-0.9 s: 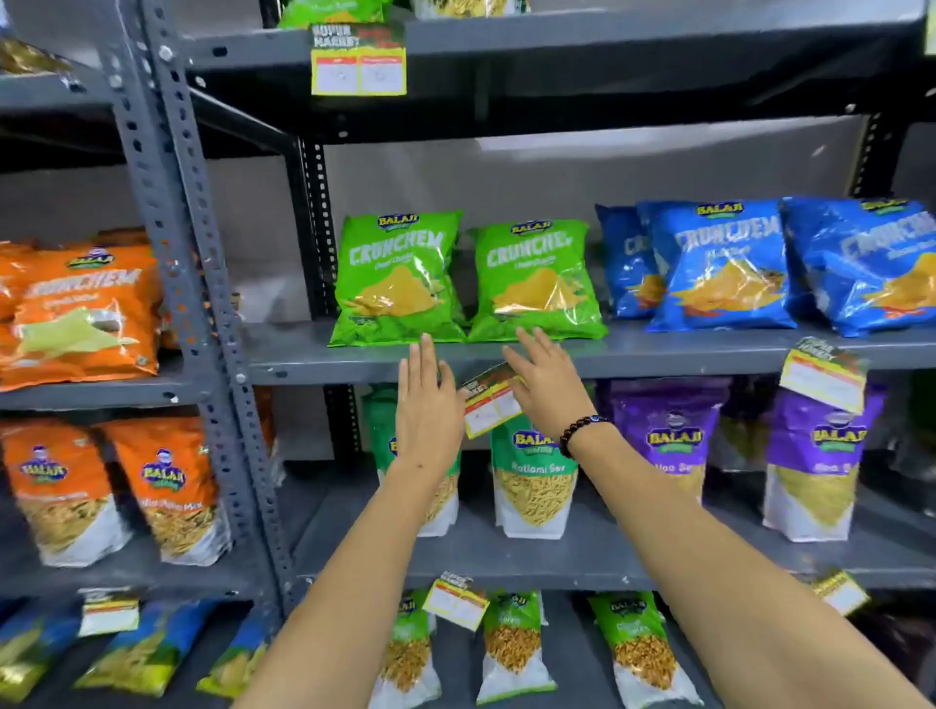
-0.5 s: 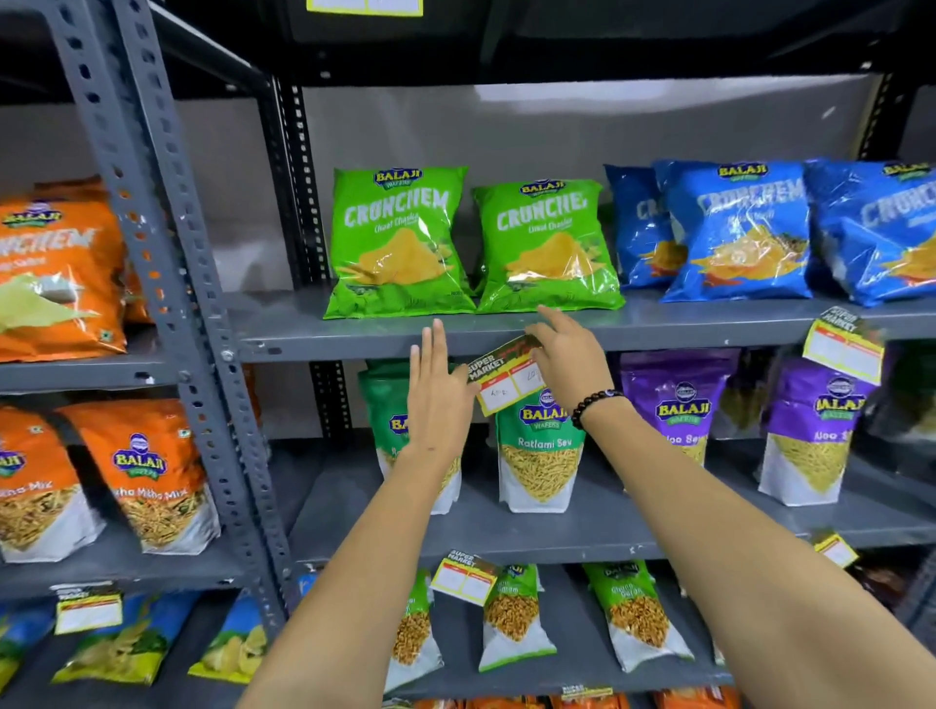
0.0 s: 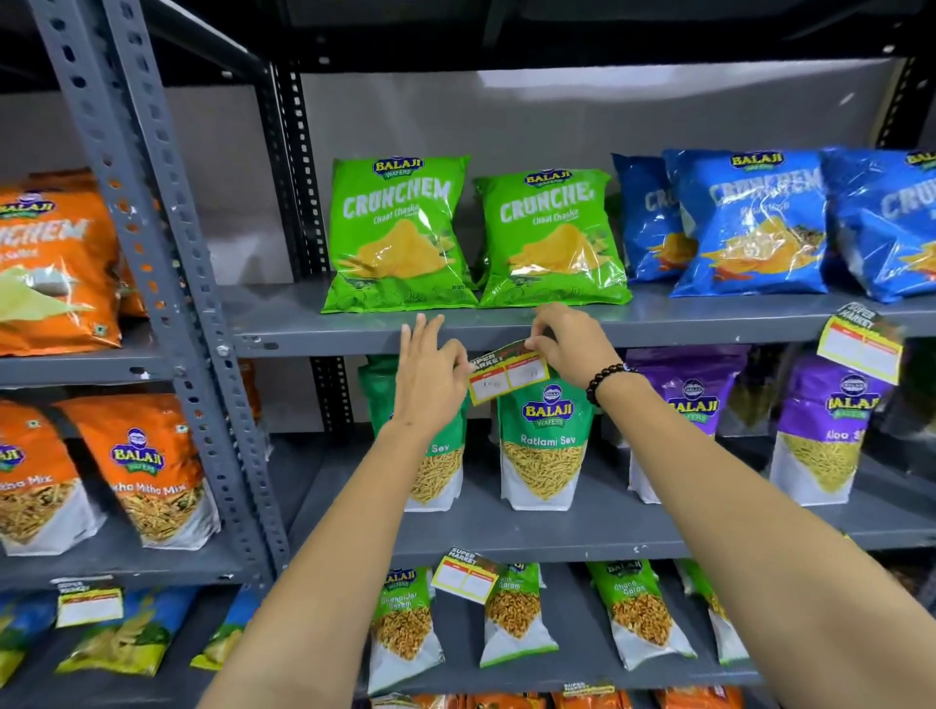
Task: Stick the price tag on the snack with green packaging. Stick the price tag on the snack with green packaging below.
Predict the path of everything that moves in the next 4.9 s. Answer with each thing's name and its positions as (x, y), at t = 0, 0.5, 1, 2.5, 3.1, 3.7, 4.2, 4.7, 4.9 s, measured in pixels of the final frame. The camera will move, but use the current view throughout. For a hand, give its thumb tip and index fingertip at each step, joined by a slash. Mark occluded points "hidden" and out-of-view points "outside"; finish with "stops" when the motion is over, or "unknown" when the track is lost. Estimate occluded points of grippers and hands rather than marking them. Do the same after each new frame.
yellow supermarket price tag: (507, 371) (480, 366) (480, 357) (480, 366) stops
yellow supermarket price tag: (467, 576) (467, 576) (467, 576) (467, 576) (479, 577) (487, 569) (488, 572) (498, 570) (498, 570)
left hand: (465, 359)/(460, 367) (446, 339)/(438, 346) (444, 324)/(434, 321) (448, 558)/(453, 541) (447, 565)/(453, 565) (454, 555)/(455, 552) (473, 552)/(454, 534) (505, 567)/(483, 527) (603, 567)/(587, 527)
right hand: (526, 340)/(538, 346) (510, 336)/(521, 345) (507, 325)/(519, 329) (502, 576)/(503, 576) (512, 569)/(509, 574) (518, 550)/(515, 559) (490, 548)/(513, 529) (557, 563)/(555, 522) (668, 560)/(662, 516)

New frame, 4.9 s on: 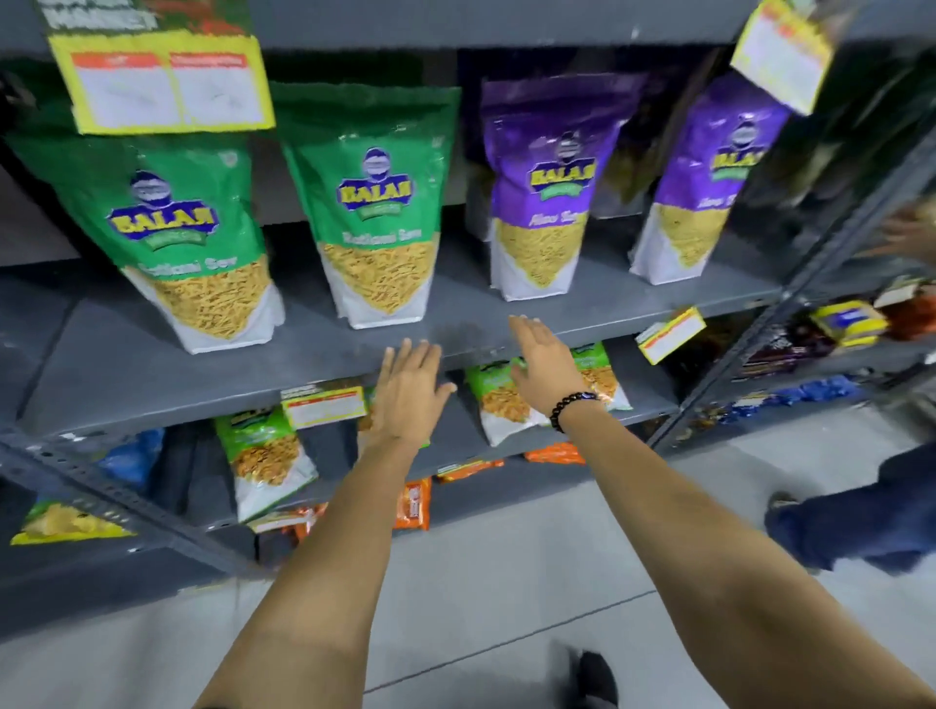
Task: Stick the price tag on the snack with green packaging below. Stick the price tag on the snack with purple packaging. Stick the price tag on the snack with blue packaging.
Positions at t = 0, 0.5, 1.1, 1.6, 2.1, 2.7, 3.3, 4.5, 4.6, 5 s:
yellow supermarket price tag: (670, 335) (670, 335) (671, 330) (641, 348) (642, 332) (647, 334) (726, 326) stops
yellow supermarket price tag: (785, 51) (785, 51) (785, 51) (785, 51) (785, 51) (785, 51) (785, 51) (796, 77) (796, 85) (801, 64)
left hand: (450, 379)/(433, 339) (645, 350)/(628, 337) (636, 335)/(626, 339) (607, 336)/(600, 339) (607, 323)/(598, 323) (621, 326)/(595, 306) (709, 206)/(685, 143) (792, 15)/(770, 32) (793, 31)/(773, 45) (794, 9)/(777, 17)
right hand: (519, 361)/(515, 315) (694, 305)/(678, 281) (689, 304)/(687, 311) (665, 335)/(664, 336) (664, 316)/(663, 318) (642, 319)/(667, 295) (752, 204)/(772, 154) (867, 20)/(861, 31) (869, 30)/(867, 38) (871, 7)/(881, 21)

